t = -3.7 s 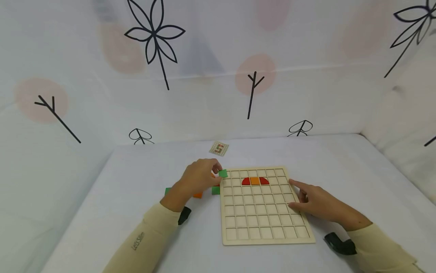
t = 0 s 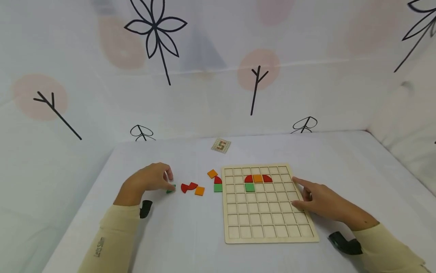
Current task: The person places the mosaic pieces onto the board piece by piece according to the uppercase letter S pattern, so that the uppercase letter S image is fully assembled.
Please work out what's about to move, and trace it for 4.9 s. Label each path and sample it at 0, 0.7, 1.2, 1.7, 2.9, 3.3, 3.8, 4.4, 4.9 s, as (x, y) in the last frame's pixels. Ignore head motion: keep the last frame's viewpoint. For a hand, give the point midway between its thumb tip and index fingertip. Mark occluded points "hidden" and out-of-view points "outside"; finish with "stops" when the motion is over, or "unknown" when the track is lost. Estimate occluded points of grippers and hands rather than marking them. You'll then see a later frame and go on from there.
green quarter-circle tile: (171, 189) (171, 187) (185, 178) (217, 177) (252, 194) (253, 195) stops
left hand: (178, 187) (174, 192) (190, 182) (224, 181) (258, 196) stops

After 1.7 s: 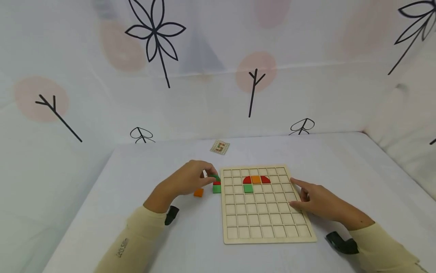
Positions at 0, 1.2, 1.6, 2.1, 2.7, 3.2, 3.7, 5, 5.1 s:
green quarter-circle tile: (216, 178) (250, 194) stops
left hand: (223, 182) (257, 196) (257, 198) (257, 200) (256, 200) (256, 199) (257, 200) (231, 170) (227, 169)

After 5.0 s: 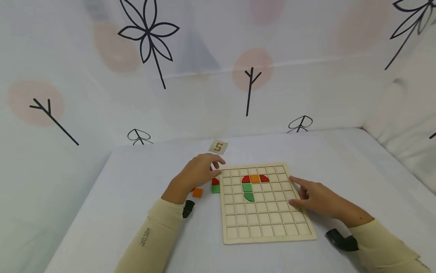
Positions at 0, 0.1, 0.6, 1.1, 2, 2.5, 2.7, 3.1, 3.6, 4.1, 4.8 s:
orange square tile: hidden hidden (210, 175) (210, 175) (210, 174) (217, 171) (223, 173) (242, 182) (259, 193) stops
left hand: (229, 170) (226, 169) (216, 176) (216, 177) (216, 176) (224, 174) (230, 175) (249, 184) (267, 195) (267, 199) (267, 199)

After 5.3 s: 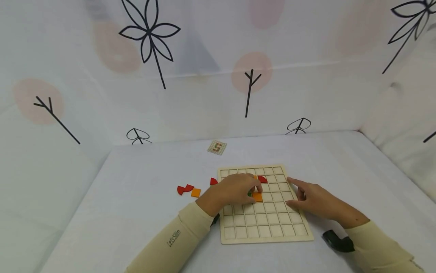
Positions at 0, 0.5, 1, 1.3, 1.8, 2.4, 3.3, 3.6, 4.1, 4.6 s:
red quarter-circle tile: (181, 190) (181, 190) (181, 190) (181, 190) (180, 189) (179, 189) (197, 184) (217, 183) (245, 182) (264, 189)
left hand: (264, 200) (260, 193) (217, 185) (196, 190) (187, 192) (187, 194) (204, 187) (222, 185) (253, 182) (271, 187)

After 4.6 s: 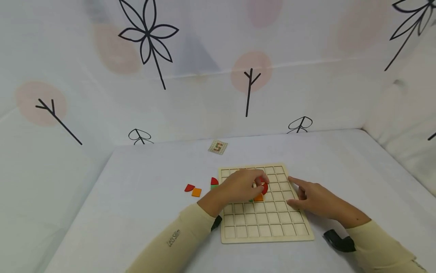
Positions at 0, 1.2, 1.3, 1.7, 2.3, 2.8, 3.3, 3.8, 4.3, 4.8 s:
red quarter-circle tile: (265, 189) (269, 196) stops
left hand: (271, 187) (273, 195) (272, 195) (272, 197) (261, 189) (239, 179) (225, 177) (222, 190) stops

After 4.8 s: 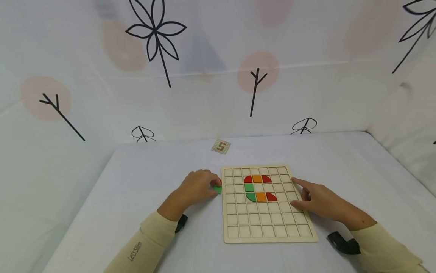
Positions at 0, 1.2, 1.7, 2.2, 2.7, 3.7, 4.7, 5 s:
green square tile: (217, 190) (217, 190) (231, 181) (262, 191) (272, 201) (275, 207) stops
left hand: (224, 192) (223, 191) (238, 184) (269, 192) (280, 204) (282, 211) (263, 182) (243, 170)

